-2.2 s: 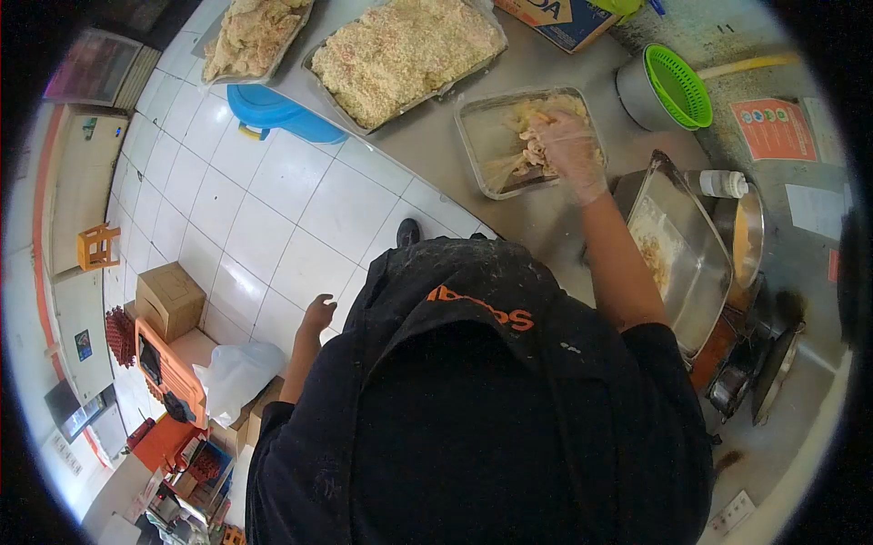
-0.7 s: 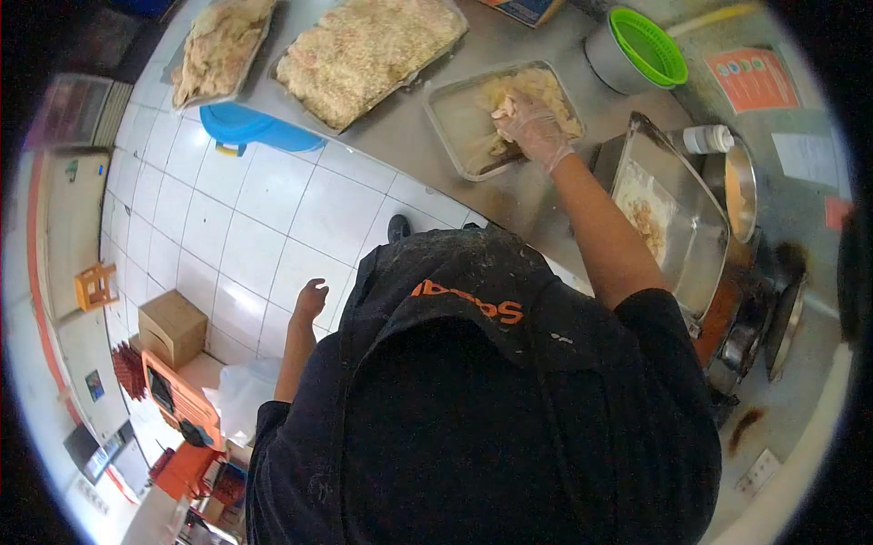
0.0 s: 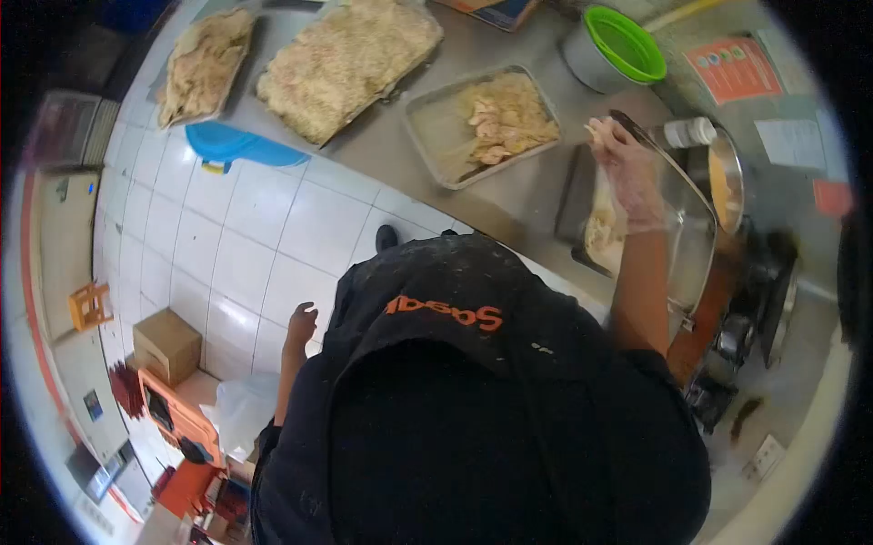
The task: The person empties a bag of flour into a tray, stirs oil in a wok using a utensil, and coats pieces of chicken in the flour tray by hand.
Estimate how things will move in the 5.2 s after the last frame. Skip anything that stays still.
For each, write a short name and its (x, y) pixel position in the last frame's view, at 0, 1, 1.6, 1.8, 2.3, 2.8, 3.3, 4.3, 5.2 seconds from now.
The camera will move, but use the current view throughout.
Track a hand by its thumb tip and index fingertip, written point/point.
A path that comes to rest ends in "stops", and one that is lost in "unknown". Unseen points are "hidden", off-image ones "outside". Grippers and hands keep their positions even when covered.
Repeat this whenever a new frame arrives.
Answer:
handful of raw chicken pieces: (600, 132) (656, 247) hidden hidden hidden hidden hidden hidden hidden
handful of raw chicken pieces: hidden hidden hidden (476, 119) (522, 100) (663, 203) (648, 242) hidden hidden
left hand: (314, 312)/(314, 305) (319, 278)/(321, 272) (315, 310)/(314, 301) (317, 301)/(317, 294) (314, 337)/(312, 331) (320, 280)/(320, 272) (310, 303)/(308, 296) (307, 319)/(304, 314) (320, 288)/(318, 282)
right hand: (608, 136)/(599, 126) (657, 240)/(655, 238) (623, 171)/(625, 156) (477, 119)/(481, 108) (523, 90)/(514, 95) (665, 194)/(655, 197) (654, 235)/(649, 243) (486, 108)/(489, 105) (567, 143)/(571, 126)

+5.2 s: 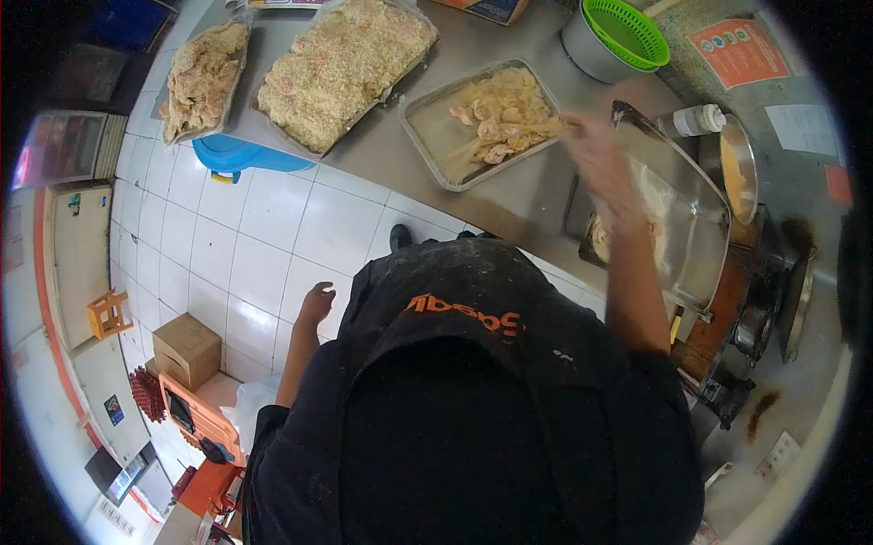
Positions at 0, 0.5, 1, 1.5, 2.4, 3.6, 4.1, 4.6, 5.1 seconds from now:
handful of raw chicken pieces: hidden (466, 114) (456, 120) (645, 219) hidden hidden hidden hidden hidden
handful of raw chicken pieces: (494, 151) (494, 151) (494, 151) (494, 151) (494, 151) (489, 153) (640, 171) (682, 236) (669, 243)
left hand: (332, 292)/(331, 286) (325, 329)/(322, 324) (320, 310)/(318, 305) (330, 296)/(327, 290) (323, 316)/(320, 311) (331, 318)/(332, 313) (334, 299)/(333, 291) (398, 271)/(395, 260) (415, 303)/(410, 292)
right hand: (565, 140)/(570, 122) (496, 106)/(501, 116) (454, 128)/(459, 117) (652, 202)/(657, 198) (539, 127)/(542, 122) (488, 153)/(493, 151) (659, 167)/(641, 155) (691, 232)/(677, 234) (675, 234)/(664, 239)

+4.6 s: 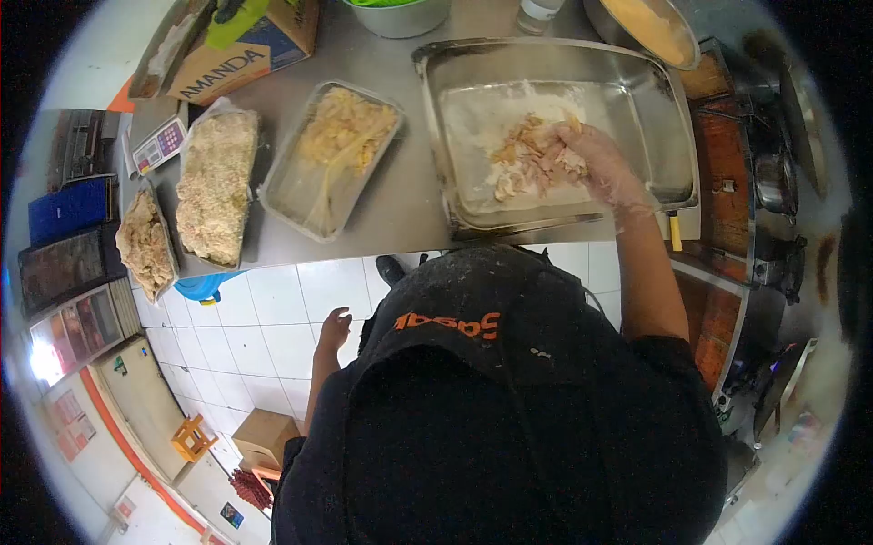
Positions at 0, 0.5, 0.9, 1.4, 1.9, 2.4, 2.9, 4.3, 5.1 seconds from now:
handful of raw chicken pieces: (570, 140) (574, 155) (574, 139) (580, 151) (584, 159) (580, 149) stops
left hand: (350, 317)/(347, 308) (373, 339)/(369, 331) (373, 340)/(368, 332) (373, 333)/(368, 324) (373, 339)/(369, 330) (373, 339)/(369, 331) (376, 339)/(372, 331) stops
right hand: (568, 131)/(557, 144) (565, 142)/(565, 154) (590, 136)/(566, 121) (579, 130)/(572, 146) (577, 135)/(574, 149) (578, 134)/(567, 130) (584, 117)/(570, 123) (582, 121)/(569, 124) (592, 123)/(572, 115)

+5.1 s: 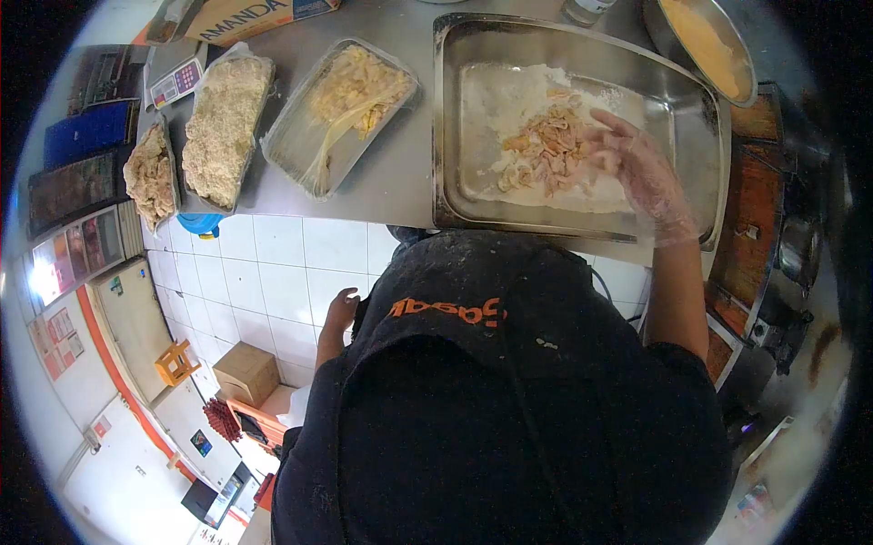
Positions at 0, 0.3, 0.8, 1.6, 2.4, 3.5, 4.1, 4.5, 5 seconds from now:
handful of raw chicken pieces: (600, 155) (601, 139) (575, 153) stops
handful of raw chicken pieces: hidden hidden hidden hidden hidden hidden (370, 154) (353, 147) (358, 123)
clear plastic chicken container: (338, 116) (338, 116) (338, 116) (338, 116) (338, 116) (338, 116) (347, 122) (325, 128) (352, 121)
left hand: (358, 300)/(356, 289) (359, 299)/(358, 289) (352, 295)/(351, 286) (313, 298)/(313, 292) (280, 289)/(281, 283) (274, 290)/(275, 284) (293, 288)/(292, 280) (273, 287)/(275, 279) (274, 286)/(275, 279)
right hand: (614, 137)/(595, 122) (607, 140)/(594, 121) (608, 146)/(604, 118) (351, 137)/(365, 127) (326, 163)/(334, 154) (299, 174)/(305, 163) (355, 146)/(359, 138) (325, 153)/(342, 154) (331, 130)/(348, 106)

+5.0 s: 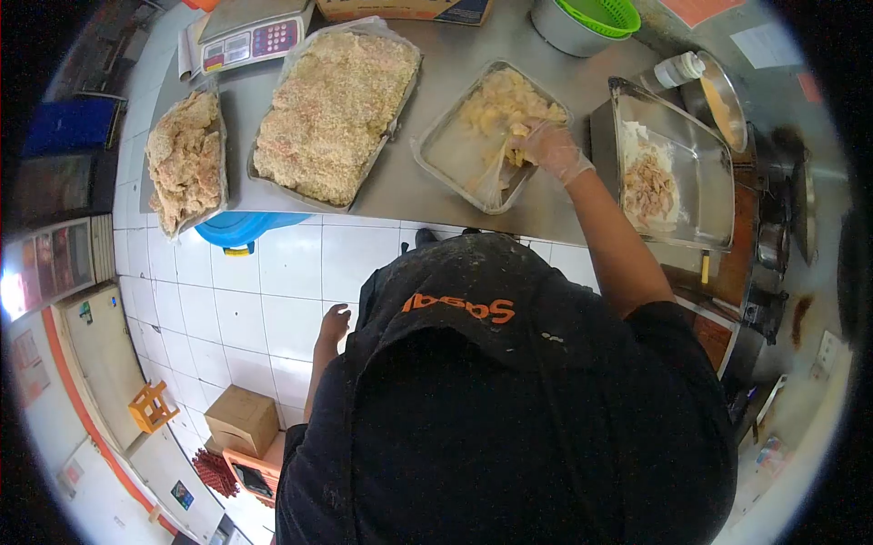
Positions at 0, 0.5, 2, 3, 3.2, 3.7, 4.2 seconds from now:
handful of raw chicken pieces: (521, 140) (533, 146) (547, 126) (697, 179) (698, 183) (665, 195) hidden
right hand: (514, 140)/(523, 123) (530, 142)/(537, 129) (556, 119)/(546, 112) (696, 172)/(693, 166) (698, 174)/(697, 172) (699, 181)/(698, 179) (520, 150)/(518, 135)

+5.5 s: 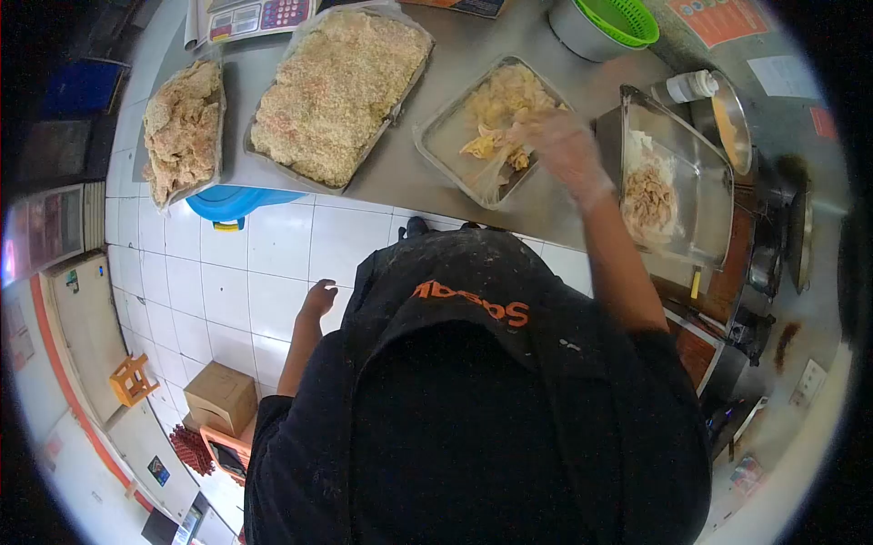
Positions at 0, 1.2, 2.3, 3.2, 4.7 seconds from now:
raw chicken piece: (482, 144) (482, 144) (651, 152) hidden hidden
handful of raw chicken pieces: hidden hidden hidden (497, 180) (601, 153)
left hand: (336, 291)/(334, 283) (332, 278)/(328, 270) (342, 277)/(341, 271) (457, 169)/(451, 178) (460, 171)/(448, 177)
right hand: (535, 137)/(539, 124) (589, 151)/(590, 141) (650, 162)/(650, 152) (495, 174)/(499, 173) (607, 152)/(596, 151)

